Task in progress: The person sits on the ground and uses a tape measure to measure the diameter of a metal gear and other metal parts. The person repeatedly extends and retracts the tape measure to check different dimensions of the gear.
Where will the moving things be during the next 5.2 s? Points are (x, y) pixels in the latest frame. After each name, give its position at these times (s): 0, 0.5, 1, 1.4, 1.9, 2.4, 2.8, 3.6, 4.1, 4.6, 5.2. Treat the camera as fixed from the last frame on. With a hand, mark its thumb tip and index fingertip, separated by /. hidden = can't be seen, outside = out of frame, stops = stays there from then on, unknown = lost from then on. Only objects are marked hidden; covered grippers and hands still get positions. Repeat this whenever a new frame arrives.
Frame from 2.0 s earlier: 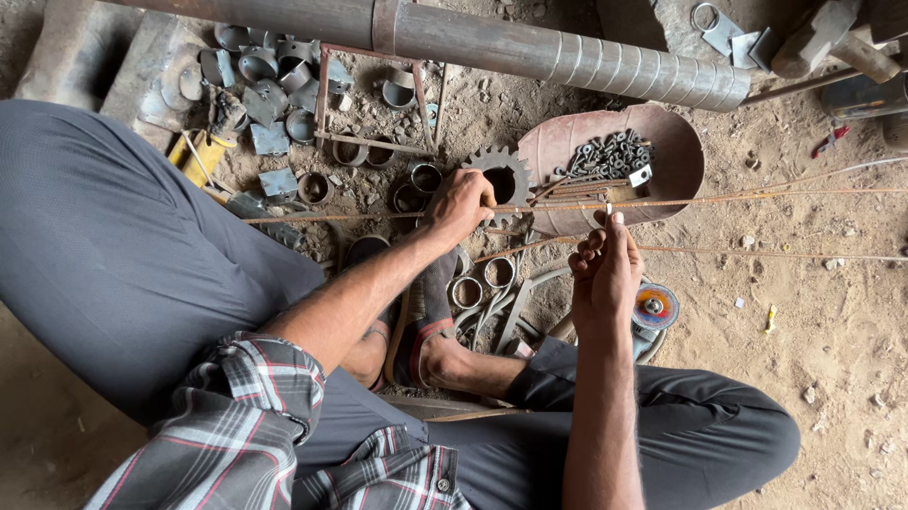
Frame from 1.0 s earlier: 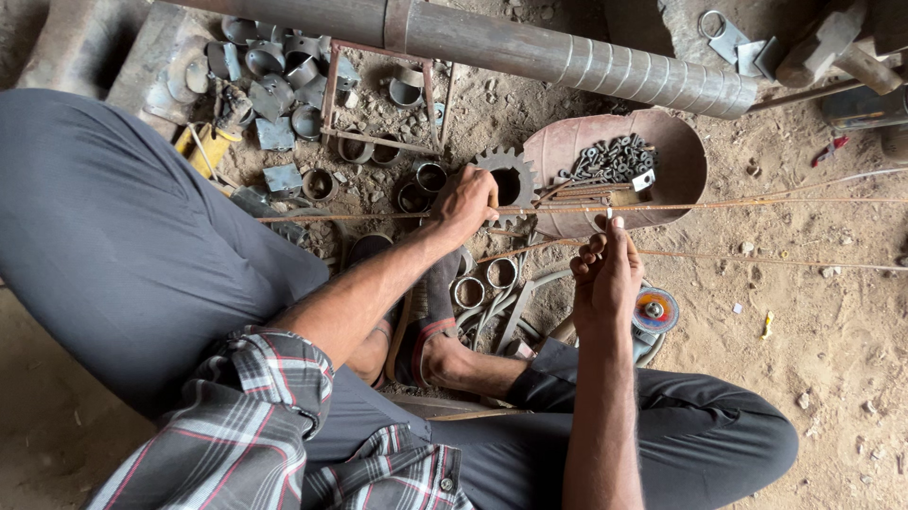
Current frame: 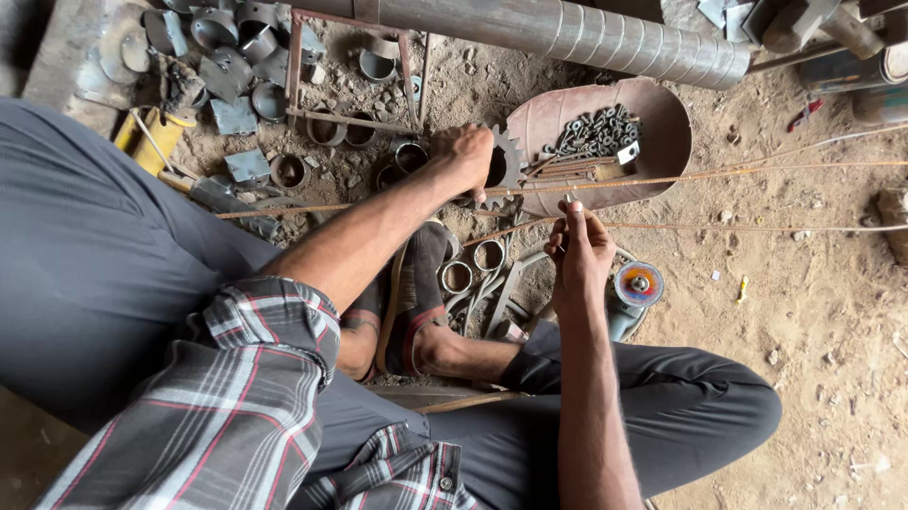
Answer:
long thin copper-coloured rod: (546, 188) (527, 193) (509, 192) (506, 192) (503, 192) (506, 192) (503, 191) (510, 191) stops
small silver metal piece: (569, 198) (478, 213) (454, 206) hidden hidden hidden hidden hidden hidden hidden hidden
left hand: (472, 187)/(471, 168) (476, 188)/(476, 170) (481, 185)/(481, 168) (487, 182)/(486, 167) (490, 178)/(488, 163) (490, 174)/(488, 162) (490, 174)/(488, 163) (491, 169)/(488, 161) (491, 167)/(488, 160) (494, 166)/(489, 160) (503, 158)/(498, 157)
right hand: (576, 207)/(561, 210) (485, 218)/(487, 209) (452, 213)/(453, 198) (446, 209)/(450, 202) (447, 208)/(448, 198) (454, 211)/(458, 215) (449, 226)/(447, 216) (455, 205)/(456, 208) (450, 207)/(447, 204) (453, 205)/(452, 200) (459, 219)/(461, 217)

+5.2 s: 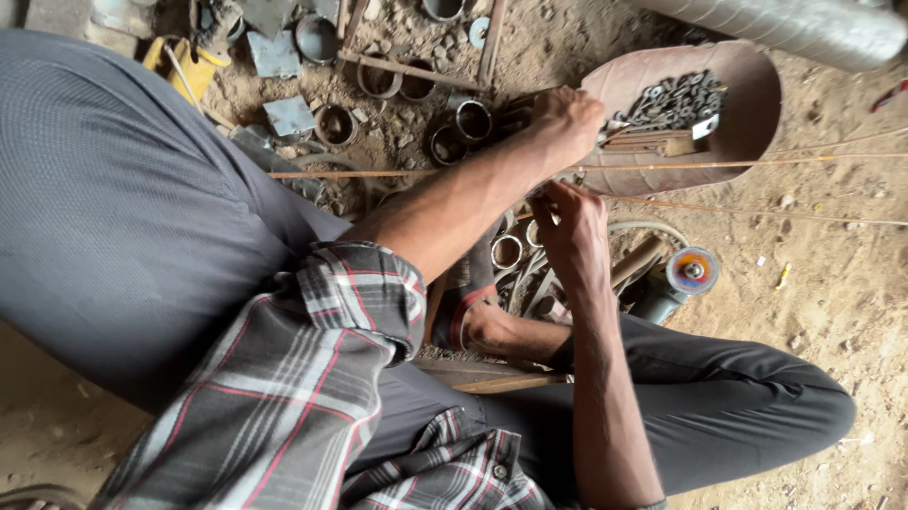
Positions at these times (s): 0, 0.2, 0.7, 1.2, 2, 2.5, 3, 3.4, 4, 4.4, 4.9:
long thin copper-coloured rod: (585, 169) (590, 168) (602, 174) (560, 167) (554, 164) (556, 166) (555, 169) (583, 158) (587, 166) (594, 154) (600, 158)
small silver metal piece: hidden hidden (557, 189) (532, 156) hidden hidden hidden hidden hidden hidden hidden
left hand: (569, 128)/(563, 127) (564, 119)/(561, 131) (494, 156)/(480, 144) (442, 154)/(441, 142) (441, 160)/(440, 160) (440, 157)/(440, 156) (441, 160)/(440, 159) (443, 156)/(441, 160) (439, 166)/(440, 167) (450, 155)/(443, 153) (460, 150)/(460, 143)
right hand: (535, 199)/(535, 197) (547, 214)/(546, 203) (559, 197)/(560, 186) (535, 160)/(534, 153) (504, 159)/(507, 158) (504, 162)/(506, 161) (505, 164)/(507, 161) (512, 155)/(512, 147) (517, 160)/(514, 151) (544, 148)/(540, 150) (554, 162)/(550, 136)

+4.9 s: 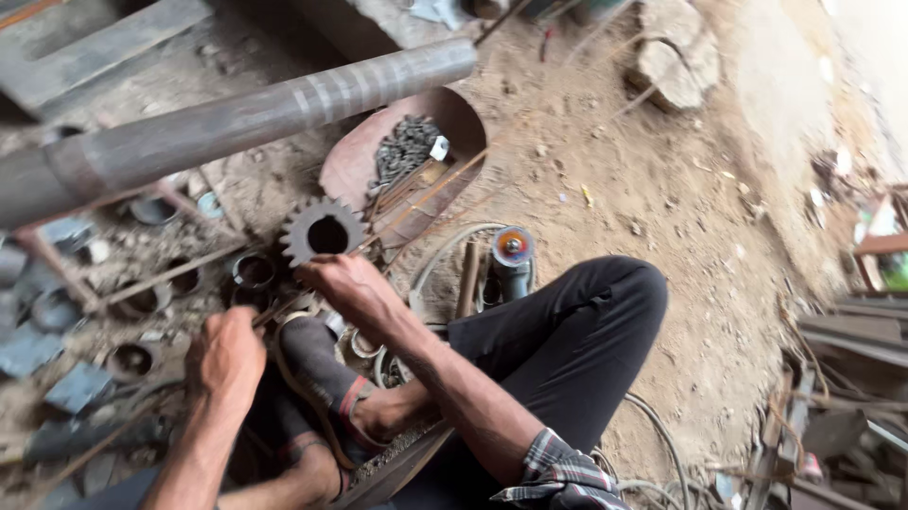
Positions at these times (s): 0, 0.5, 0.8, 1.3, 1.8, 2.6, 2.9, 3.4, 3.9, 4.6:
left hand: (262, 320)/(260, 313) (255, 330)/(262, 338) (251, 331)/(259, 340) (249, 337)/(258, 342) (257, 343)/(256, 339) (255, 340)/(257, 339) (253, 339)/(255, 338) (250, 337)/(252, 337) (248, 334)/(248, 336) (249, 331)/(246, 329)
right hand: (321, 288)/(300, 275) (301, 297)/(293, 291) (298, 296)/(297, 290) (297, 291)/(291, 284) (295, 302)/(295, 295) (302, 291)/(293, 282) (306, 292)/(298, 285) (309, 291)/(303, 284) (305, 292)/(304, 289) (291, 305)/(291, 300)

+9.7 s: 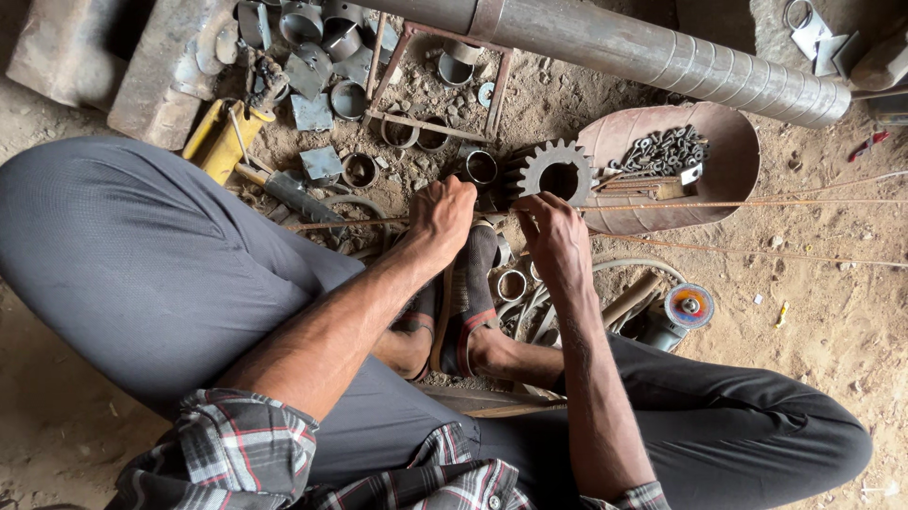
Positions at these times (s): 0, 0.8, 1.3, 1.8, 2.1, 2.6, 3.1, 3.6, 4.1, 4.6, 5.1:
left hand: (454, 204)/(453, 203) (455, 207)/(453, 205) (453, 204)/(452, 207) (481, 219)/(480, 197) (477, 219)/(478, 195) (483, 217)/(476, 199) (479, 220)/(476, 208) (484, 218)/(478, 209) (477, 221)/(481, 212) (491, 223)/(477, 197) (493, 213)/(485, 195)

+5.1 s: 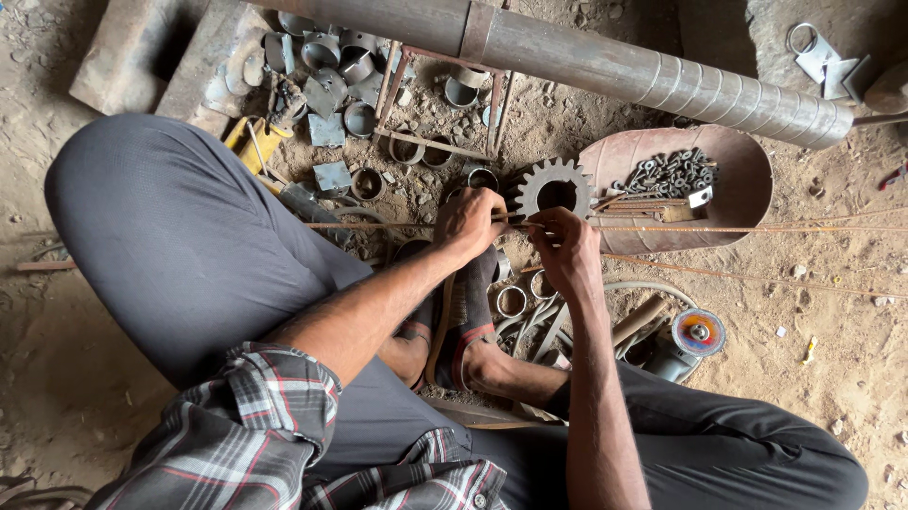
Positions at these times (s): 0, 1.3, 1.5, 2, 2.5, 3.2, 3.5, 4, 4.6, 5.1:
long thin copper-coloured rod: (599, 228) (588, 223) stops
left hand: (504, 228)/(496, 210) (484, 207)/(484, 204) stops
right hand: (533, 226)/(534, 219) (519, 221)/(517, 214) stops

